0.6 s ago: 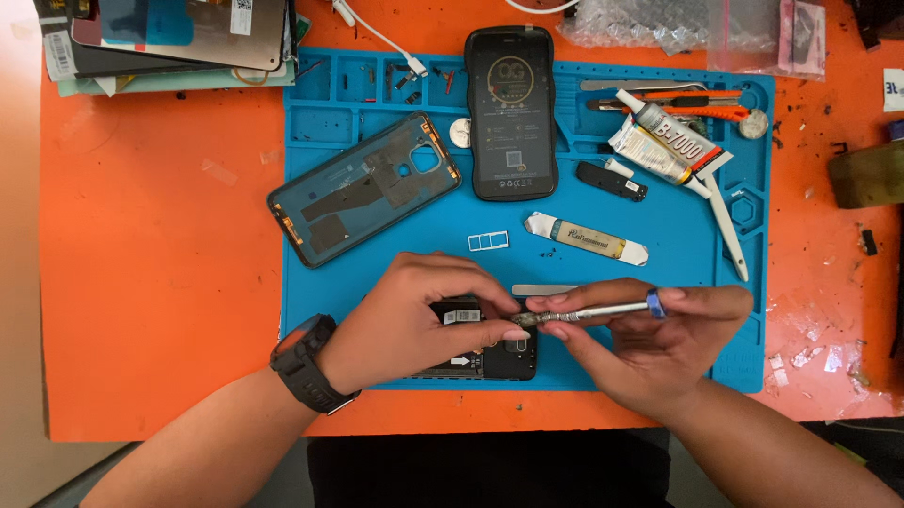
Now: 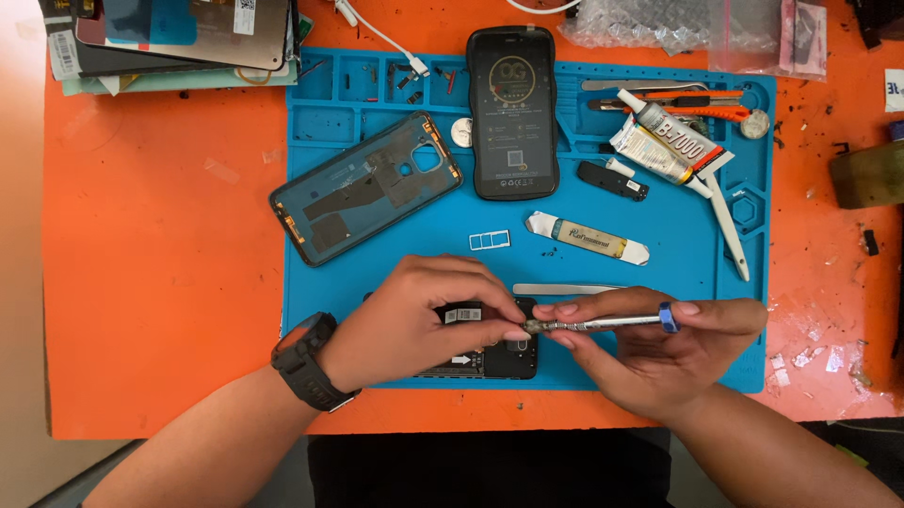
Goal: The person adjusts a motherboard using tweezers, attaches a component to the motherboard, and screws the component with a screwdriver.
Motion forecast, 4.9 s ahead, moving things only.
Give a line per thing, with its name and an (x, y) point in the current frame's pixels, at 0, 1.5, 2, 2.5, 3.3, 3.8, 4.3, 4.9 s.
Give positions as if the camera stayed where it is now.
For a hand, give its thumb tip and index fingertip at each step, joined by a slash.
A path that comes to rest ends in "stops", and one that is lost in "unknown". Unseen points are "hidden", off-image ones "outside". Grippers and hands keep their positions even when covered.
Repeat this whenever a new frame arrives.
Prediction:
silver screwdriver with blue cap: (602, 323) (614, 362) (615, 381) (597, 373) (580, 377) (576, 373) (574, 393) (567, 376)
left hand: (517, 341)/(529, 319) (518, 340)/(521, 323) (499, 392)/(516, 337) (501, 387)/(518, 333) (516, 377)/(509, 335) (498, 385)/(516, 332) (491, 389)/(509, 335) (491, 389)/(510, 337)
right hand: (557, 346)/(677, 310) (567, 379)/(648, 352) (670, 393)/(605, 372) (551, 379)/(648, 376) (547, 385)/(621, 389) (559, 380)/(615, 380) (542, 387)/(560, 391) (565, 391)/(541, 381)

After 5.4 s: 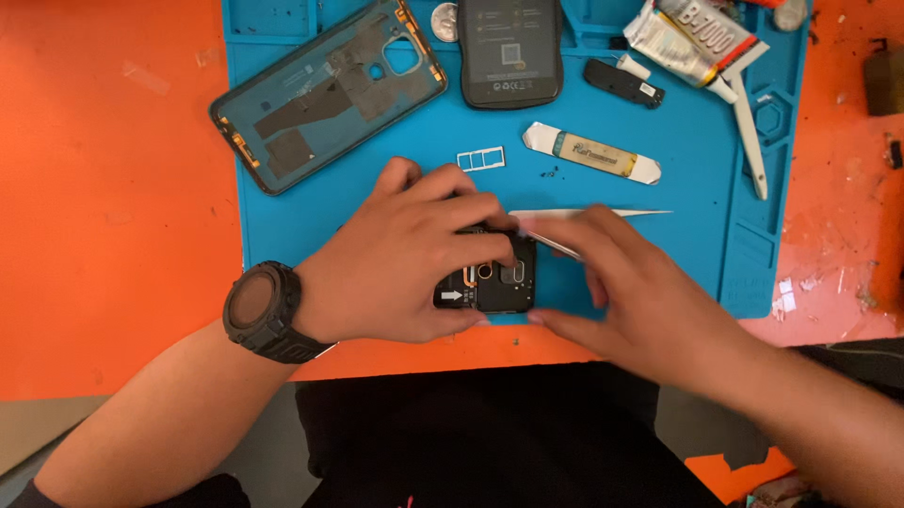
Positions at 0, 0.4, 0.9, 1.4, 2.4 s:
silver screwdriver with blue cap: (568, 251) (567, 244) (551, 249) (628, 236) (627, 234)
silver metal tweezers: (588, 213) (588, 213) (588, 213) (588, 213) (724, 246)
opened black phone with exposed motherboard: (441, 272) (441, 272) (441, 272) (442, 265) (443, 247)
left hand: (482, 321)/(503, 265) (477, 330)/(499, 267) (480, 314)/(498, 267) (489, 310)/(510, 246) (490, 287)/(500, 217)
right hand: (535, 322)/(520, 221) (517, 319)/(498, 181) (504, 317)/(488, 201) (629, 247)/(599, 216) (732, 190)/(750, 183)

